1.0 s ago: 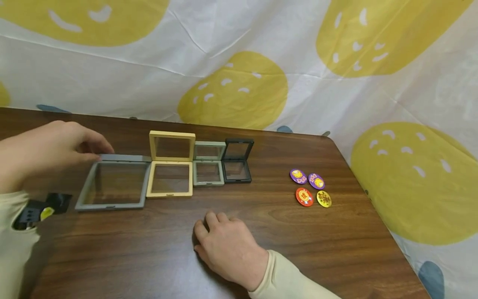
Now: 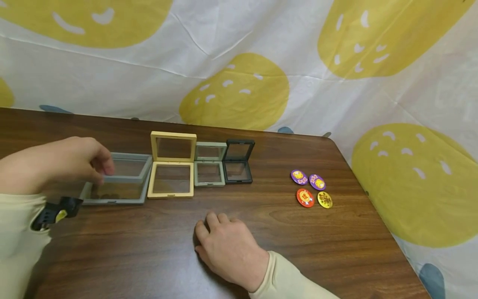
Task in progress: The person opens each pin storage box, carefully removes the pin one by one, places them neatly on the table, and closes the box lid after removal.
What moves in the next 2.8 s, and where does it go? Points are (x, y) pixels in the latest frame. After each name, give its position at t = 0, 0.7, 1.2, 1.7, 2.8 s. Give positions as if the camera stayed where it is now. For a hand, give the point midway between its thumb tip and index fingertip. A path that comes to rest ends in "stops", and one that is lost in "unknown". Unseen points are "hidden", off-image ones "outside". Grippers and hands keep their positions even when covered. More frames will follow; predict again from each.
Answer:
left hand: (112, 177) (115, 186) (118, 190) (119, 191) unknown

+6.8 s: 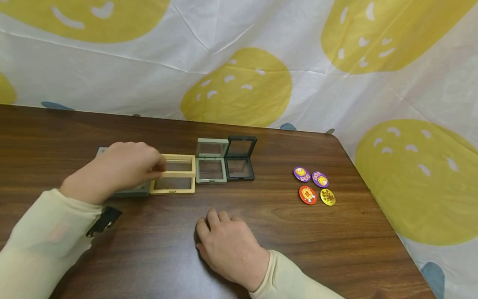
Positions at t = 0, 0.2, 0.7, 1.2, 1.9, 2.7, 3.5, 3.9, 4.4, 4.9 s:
yellow display box: (173, 174) (173, 174) (175, 174) (176, 175) (177, 175) (175, 175) (182, 181) stops
left hand: (166, 177) (165, 179) (165, 184) (164, 186) (163, 187) (162, 189) (178, 176) (202, 153) (207, 158) (205, 155)

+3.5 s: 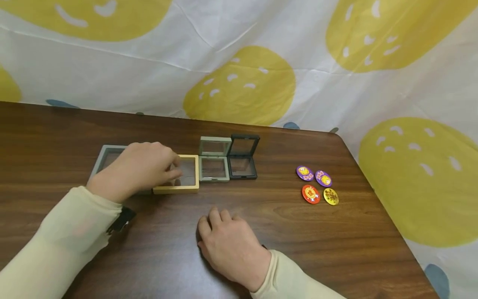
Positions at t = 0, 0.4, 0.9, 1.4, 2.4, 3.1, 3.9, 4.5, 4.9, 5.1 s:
small pale green display box: (214, 159) (214, 159) (215, 160) (216, 161) (215, 172) stops
left hand: (180, 174) (204, 152) (209, 156) (208, 153) (201, 157) (202, 173) (205, 181) (203, 182) stops

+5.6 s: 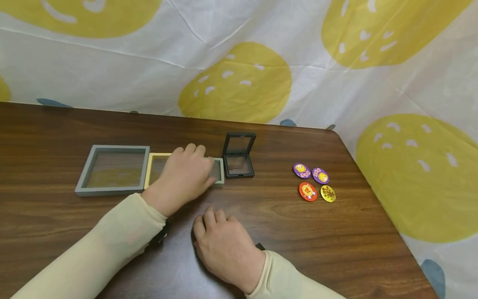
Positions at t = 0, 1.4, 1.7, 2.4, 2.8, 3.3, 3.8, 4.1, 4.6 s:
small black display box: (239, 155) (242, 158) (241, 161) (240, 168) stops
left hand: (210, 173) (241, 154) (241, 152) (237, 166) (234, 172) (236, 173) (226, 170) (225, 169) (226, 184)

